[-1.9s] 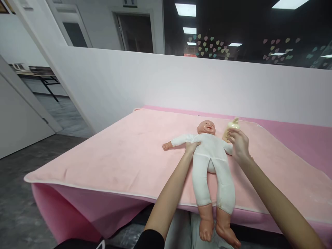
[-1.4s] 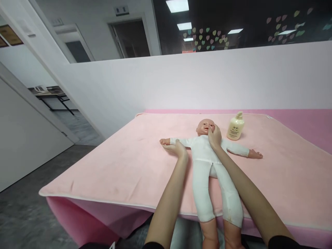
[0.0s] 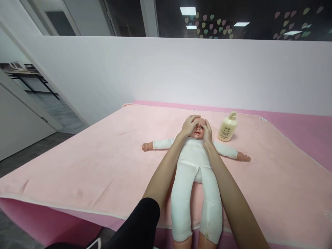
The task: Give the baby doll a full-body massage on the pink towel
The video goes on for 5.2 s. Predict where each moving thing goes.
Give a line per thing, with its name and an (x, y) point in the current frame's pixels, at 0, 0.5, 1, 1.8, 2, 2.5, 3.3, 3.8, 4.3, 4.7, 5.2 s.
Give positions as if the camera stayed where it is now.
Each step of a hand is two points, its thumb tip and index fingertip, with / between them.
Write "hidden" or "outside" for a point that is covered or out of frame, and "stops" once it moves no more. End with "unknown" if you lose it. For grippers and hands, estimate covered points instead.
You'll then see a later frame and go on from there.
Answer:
left hand: (196, 123)/(201, 118) (196, 122)/(201, 117) (195, 121)/(200, 116) (197, 122)/(200, 116) (194, 119)/(199, 116) (197, 123)/(198, 116) (196, 123)/(196, 118) (189, 122)/(193, 116) (190, 127)/(186, 120) (196, 132)/(188, 119) (194, 130)/(189, 119)
right hand: (202, 124)/(204, 119) (202, 123)/(204, 118) (206, 124)/(204, 119) (203, 123)/(203, 119) (205, 125)/(203, 120) (202, 122)/(202, 120) (201, 123)/(201, 120) (202, 125)/(201, 122) (196, 128)/(200, 120) (198, 133)/(201, 121) (197, 132)/(202, 121)

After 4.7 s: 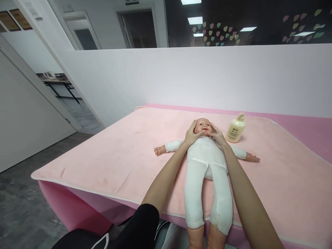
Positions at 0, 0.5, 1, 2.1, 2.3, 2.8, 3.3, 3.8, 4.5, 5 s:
left hand: (204, 132)/(197, 120) (202, 130)/(198, 120) (198, 126)/(198, 121) (202, 129)/(197, 121) (204, 131)/(197, 121) (196, 124)/(197, 120) (233, 104)/(238, 108) (231, 106)/(233, 108) (212, 159)/(218, 161) (205, 153)/(201, 140)
right hand: (207, 133)/(209, 122) (206, 132)/(210, 122) (210, 129)/(210, 123) (206, 130)/(210, 121) (205, 131)/(210, 121) (210, 129)/(209, 123) (245, 121)/(246, 110) (236, 124)/(236, 111) (242, 117)/(239, 109) (217, 119)/(209, 117)

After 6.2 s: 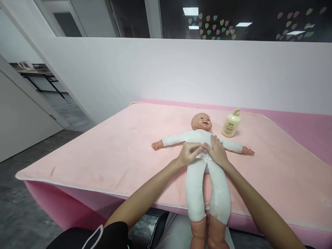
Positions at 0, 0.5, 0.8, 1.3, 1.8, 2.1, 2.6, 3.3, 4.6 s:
left hand: (202, 147)/(206, 147) (204, 149)/(207, 139) (196, 142)/(198, 134) (195, 141)/(197, 134) (210, 156)/(217, 155) (214, 161)/(222, 160) (200, 144)/(201, 134) (213, 160)/(219, 159) (200, 146)/(205, 141)
right hand: (206, 142)/(211, 136) (207, 146)/(202, 143) (200, 152)/(192, 147) (202, 146)/(201, 137) (212, 139)/(209, 133) (213, 140)/(209, 135) (201, 150)/(195, 147) (213, 139)/(210, 133) (206, 140)/(208, 133)

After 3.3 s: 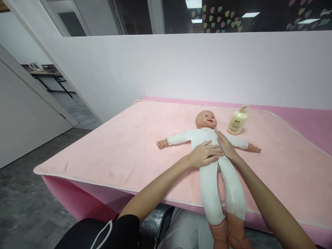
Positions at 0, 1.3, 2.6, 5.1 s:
left hand: (218, 157)/(225, 157) (205, 143)/(210, 138) (196, 137)/(199, 132) unknown
right hand: (218, 136)/(214, 131) (211, 138)/(213, 131) (214, 139)/(216, 131) (221, 136)/(219, 135)

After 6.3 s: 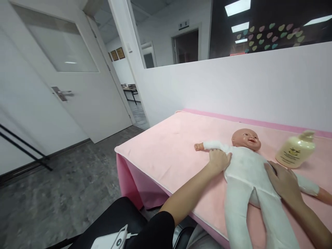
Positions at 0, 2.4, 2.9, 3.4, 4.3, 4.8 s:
baby doll with white cloth body: (250, 176) (246, 167) (246, 168) (247, 172) stops
left hand: (231, 154)/(222, 157) (232, 154)/(223, 149) (231, 154)/(223, 150) (231, 153)/(222, 152) (230, 147)/(227, 149) (224, 146)/(220, 144)

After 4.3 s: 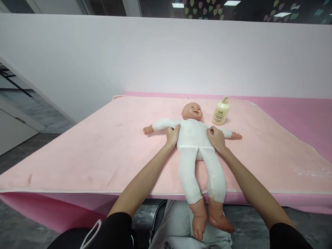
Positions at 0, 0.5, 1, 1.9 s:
left hand: (179, 125)/(178, 128) (174, 125)/(171, 124) (180, 127)/(176, 114) (189, 129)/(187, 117)
right hand: (209, 129)/(208, 132) (212, 130)/(216, 135) (220, 127)/(222, 126) (210, 131)/(206, 122)

